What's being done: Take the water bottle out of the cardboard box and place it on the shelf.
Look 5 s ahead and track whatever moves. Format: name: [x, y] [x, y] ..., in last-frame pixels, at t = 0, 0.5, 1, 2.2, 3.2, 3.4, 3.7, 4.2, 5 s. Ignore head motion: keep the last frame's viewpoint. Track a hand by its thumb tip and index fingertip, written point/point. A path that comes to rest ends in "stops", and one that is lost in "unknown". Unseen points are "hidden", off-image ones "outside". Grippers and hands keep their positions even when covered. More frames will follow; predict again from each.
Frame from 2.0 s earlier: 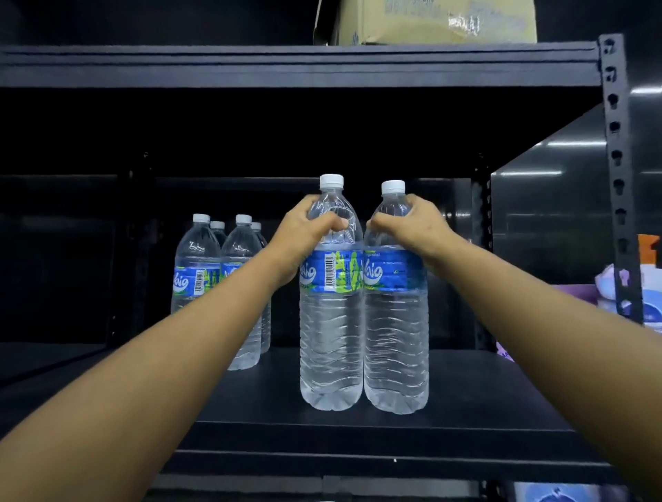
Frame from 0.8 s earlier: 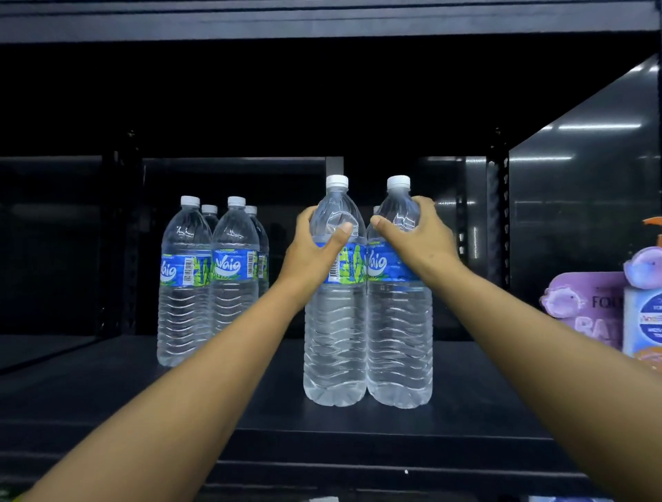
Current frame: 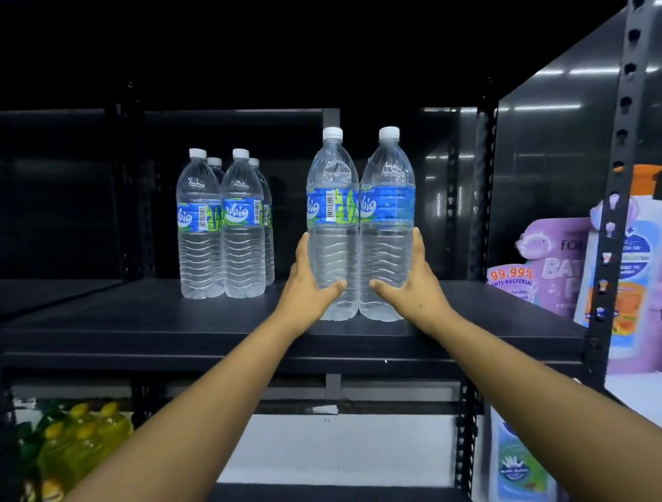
left hand: [346, 280]/[307, 230] [346, 282]/[307, 225] [346, 281]/[312, 226] [349, 278]/[325, 225] [345, 275]/[324, 224] [345, 275]/[322, 224] [345, 275]/[319, 225] [344, 275]/[311, 227] [344, 249]/[322, 228]
right hand: [368, 283]/[414, 226] [368, 284]/[417, 224] [368, 284]/[415, 224] [367, 280]/[403, 226] [362, 275]/[400, 223] [364, 274]/[400, 225] [365, 275]/[400, 226] [365, 269]/[398, 222] [362, 254]/[400, 213]

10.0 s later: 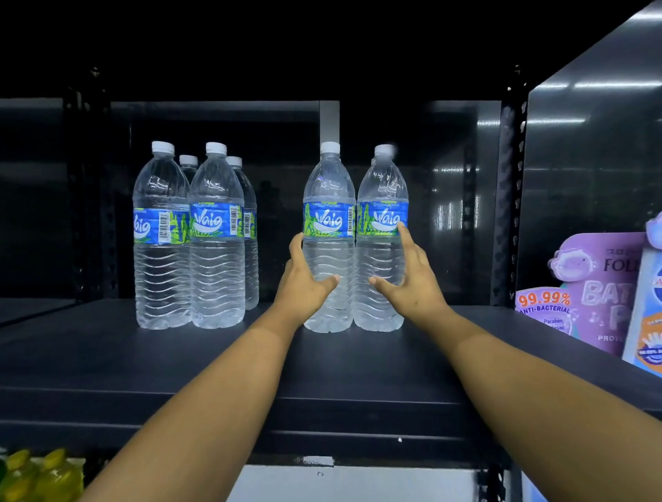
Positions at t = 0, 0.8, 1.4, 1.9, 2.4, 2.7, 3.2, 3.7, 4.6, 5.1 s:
left hand: [337, 277]/[307, 233] [342, 277]/[306, 237] [348, 307]/[302, 241] [339, 302]/[299, 241] [340, 302]/[298, 245] [341, 302]/[299, 245] [325, 319]/[309, 272] [319, 343]/[301, 317] outside outside
right hand: [371, 278]/[402, 222] [367, 279]/[408, 222] [370, 296]/[404, 236] [368, 292]/[409, 240] [368, 295]/[407, 242] [369, 298]/[412, 243] [374, 316]/[394, 272] [356, 339]/[381, 311] outside outside

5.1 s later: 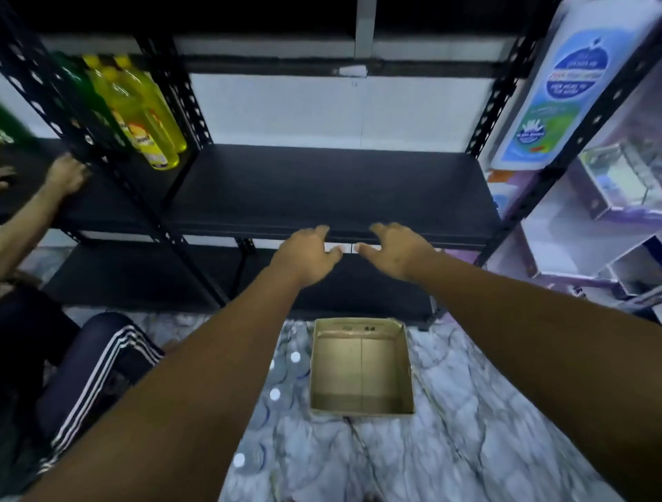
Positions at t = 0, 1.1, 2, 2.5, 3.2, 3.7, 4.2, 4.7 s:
clear water bottle with blue label: [277, 372] [277, 372] [275, 369] [272, 369] [271, 359] [271, 355] stops
clear water bottle with blue label: [299, 365] [299, 365] [295, 362] [294, 361] [292, 353] [291, 351] stops
left hand: [340, 245]/[323, 223] [274, 373]/[263, 357] [278, 376]/[266, 355] [280, 371]/[263, 359] [278, 361]/[267, 347] [278, 350]/[266, 340] stops
right hand: [356, 244]/[373, 222] [292, 368]/[299, 351] [291, 369]/[296, 348] [285, 366]/[294, 348] [283, 351]/[294, 336] [280, 348]/[291, 331] [279, 345]/[286, 332] [282, 339]/[288, 331]

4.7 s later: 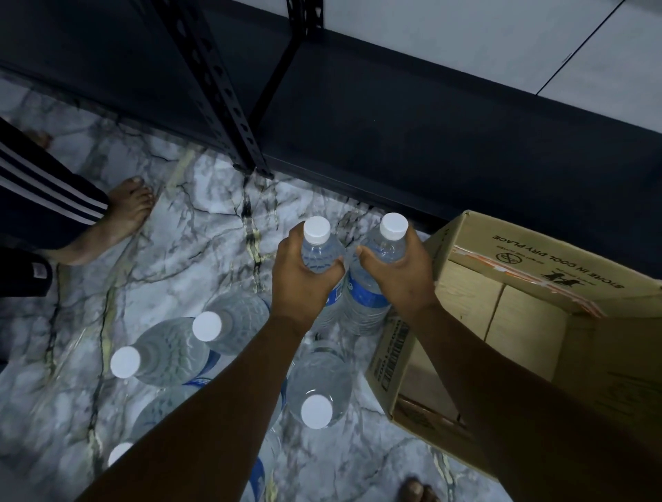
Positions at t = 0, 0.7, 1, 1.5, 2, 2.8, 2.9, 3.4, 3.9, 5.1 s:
clear water bottle with blue label: [322, 269] [325, 263] [326, 254] [286, 251] hidden hidden hidden hidden hidden hidden
clear water bottle with blue label: [376, 273] [389, 265] [408, 262] [434, 267] hidden hidden hidden hidden hidden hidden
left hand: [344, 260]/[318, 231] [353, 249]/[322, 214] [361, 236]/[318, 181] [335, 212]/[264, 124] unknown
right hand: [357, 247]/[376, 230] [368, 239]/[393, 208] [381, 232]/[414, 192] [374, 199]/[497, 109] unknown

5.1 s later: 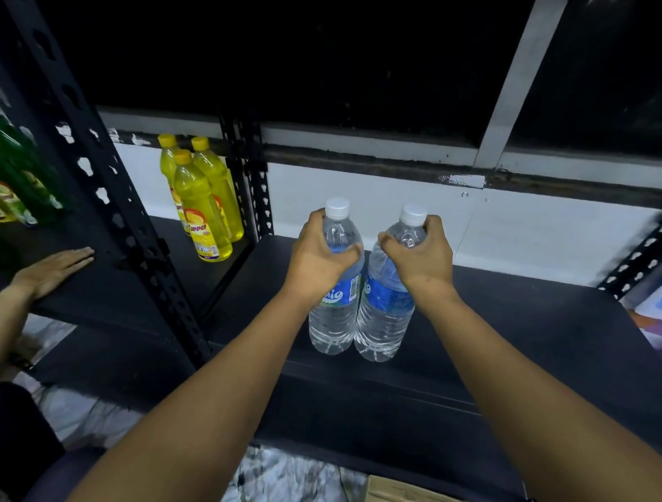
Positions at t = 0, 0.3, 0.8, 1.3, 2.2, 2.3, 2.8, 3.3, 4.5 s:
clear water bottle with blue label: [336, 284] [341, 288] [340, 290] [333, 281] [335, 279] [334, 278] [335, 279] [337, 277] [345, 224]
clear water bottle with blue label: [391, 289] [394, 292] [396, 299] [390, 295] [391, 293] [390, 292] [393, 291] [395, 287] [391, 234]
left hand: [359, 245]/[339, 219] [365, 245]/[342, 212] [362, 301]/[325, 257] [355, 325]/[308, 286] [348, 329]/[310, 287] [345, 327]/[310, 287] [345, 326]/[312, 290] [354, 328]/[316, 288] [350, 272]/[336, 240]
right hand: [381, 234]/[409, 225] [379, 233]/[412, 222] [366, 303]/[421, 254] [360, 338]/[411, 287] [362, 331]/[405, 296] [360, 332]/[403, 295] [364, 336]/[405, 293] [371, 334]/[403, 298] [366, 274]/[396, 248]

